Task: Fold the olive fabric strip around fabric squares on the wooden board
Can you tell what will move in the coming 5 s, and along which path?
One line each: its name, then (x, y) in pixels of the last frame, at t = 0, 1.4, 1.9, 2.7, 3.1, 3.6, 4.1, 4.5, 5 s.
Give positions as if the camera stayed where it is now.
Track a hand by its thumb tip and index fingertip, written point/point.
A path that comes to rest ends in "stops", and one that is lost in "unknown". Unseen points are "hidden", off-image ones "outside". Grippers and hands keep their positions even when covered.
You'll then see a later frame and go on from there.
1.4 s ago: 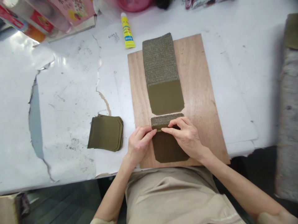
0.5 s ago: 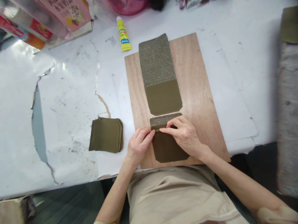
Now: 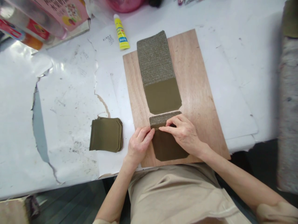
olive fabric square: (168, 143) (169, 144) (172, 144) (173, 143) (174, 144) (175, 144) stops
left hand: (149, 135)/(156, 130) (151, 139)/(157, 130) (154, 138)/(161, 128) (156, 138)/(162, 128) (158, 138)/(164, 128) (159, 137)/(168, 126) (158, 135)/(169, 125) (160, 135)/(172, 125) (161, 135)/(174, 125)
right hand: (169, 128)/(160, 129) (167, 129)/(160, 129) (172, 126)/(167, 128) (179, 125)/(173, 126) (183, 125)/(175, 125) (184, 125)/(178, 126) (186, 124)/(181, 125) stops

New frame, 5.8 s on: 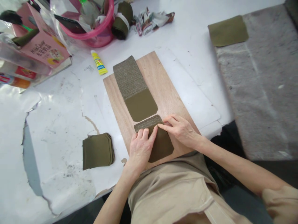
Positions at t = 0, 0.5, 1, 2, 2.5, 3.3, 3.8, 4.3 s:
olive fabric square: (159, 144) (155, 142) (156, 144) (103, 147) (102, 149) (94, 153) stops
olive fabric square: hidden hidden hidden (151, 142) (151, 142) (157, 153) stops
small stack of unfolded olive fabric squares: (148, 123) (148, 123) (148, 123) (148, 123) (148, 123) (153, 131) stops
left hand: (148, 138)/(155, 127) (132, 147)/(135, 139) (142, 139)/(144, 132) (86, 152)/(87, 147) (86, 153)/(81, 148) (145, 145)/(145, 141) (144, 142)/(144, 137) (145, 142)/(147, 142)
right hand: (167, 128)/(158, 125) (167, 126)/(160, 125) (157, 130)/(158, 129) (157, 134)/(156, 130) (158, 133)/(156, 133) (155, 140)/(154, 139) (154, 140)/(154, 141) (154, 140)/(152, 138)

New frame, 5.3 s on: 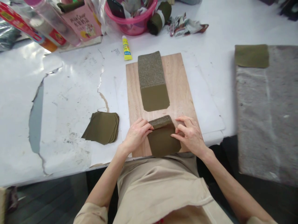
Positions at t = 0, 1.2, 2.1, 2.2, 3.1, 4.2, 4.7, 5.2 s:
left hand: (152, 130)/(152, 131) (146, 131)/(151, 129) (145, 132)/(151, 129) (145, 133)/(151, 129) (145, 135)/(151, 129) (149, 135)/(155, 126) (149, 135)/(156, 126) (151, 135)/(158, 126)
right hand: (172, 134)/(178, 135) (161, 126)/(155, 126) (161, 128)/(154, 127) (161, 127)/(154, 127) (161, 127)/(155, 127) (163, 126)/(159, 126) (167, 124)/(162, 125) (169, 123)/(164, 124)

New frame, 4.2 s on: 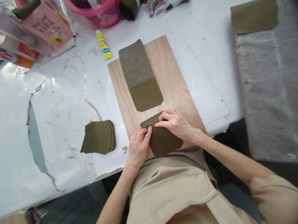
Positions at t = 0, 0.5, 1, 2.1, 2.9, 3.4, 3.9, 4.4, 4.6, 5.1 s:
left hand: (147, 137)/(152, 127) (148, 136)/(153, 126) (150, 136)/(155, 126) (152, 134)/(159, 123) (153, 133)/(161, 122) (155, 132)/(163, 121) (156, 131)/(164, 120) (158, 131)/(167, 119) (159, 132)/(166, 119) (142, 139)/(145, 131)
right hand: (160, 125)/(156, 125) (163, 123)/(159, 124) (166, 121)/(160, 123) (169, 119)/(165, 120) (172, 119)/(167, 121) (173, 119)/(168, 118) (172, 120)/(168, 119) (176, 119)/(170, 118) (176, 120)/(168, 118) (178, 120)/(171, 119)

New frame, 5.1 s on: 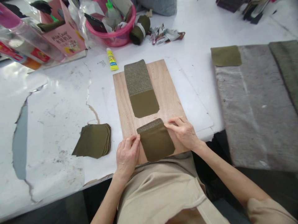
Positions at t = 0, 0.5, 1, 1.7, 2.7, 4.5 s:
olive fabric square: (157, 142) (156, 144) (156, 146) (100, 140) (97, 138) (100, 137)
left hand: (137, 144)/(140, 136) (139, 141)/(142, 136) (147, 137)/(151, 130) (86, 142)/(91, 138) (78, 144)/(77, 142) (87, 140)/(79, 136)
right hand: (172, 127)/(165, 126) (159, 130)/(161, 128) (160, 134)/(162, 136) (159, 133)/(157, 132) (160, 134)/(159, 130) (147, 128)/(145, 125)

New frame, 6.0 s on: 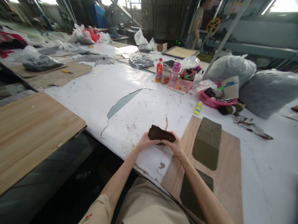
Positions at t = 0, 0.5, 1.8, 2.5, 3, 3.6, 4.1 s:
stack of folded olive fabric squares: (162, 135) (163, 140) (164, 143) (169, 139) (178, 107) (174, 110) (179, 113)
small stack of unfolded olive fabric squares: (197, 194) (197, 194) (197, 194) (197, 194) (193, 191) (190, 189) (188, 189)
left hand: (160, 141)/(159, 133) (161, 144)/(161, 137) (160, 136)/(162, 136) (166, 133)/(167, 133) (176, 100)/(175, 100) (171, 107)/(170, 103) (191, 183)/(192, 181)
right hand: (163, 139)/(166, 133) (165, 141)/(166, 138) (168, 139)/(168, 136) (176, 138)/(175, 135) unknown

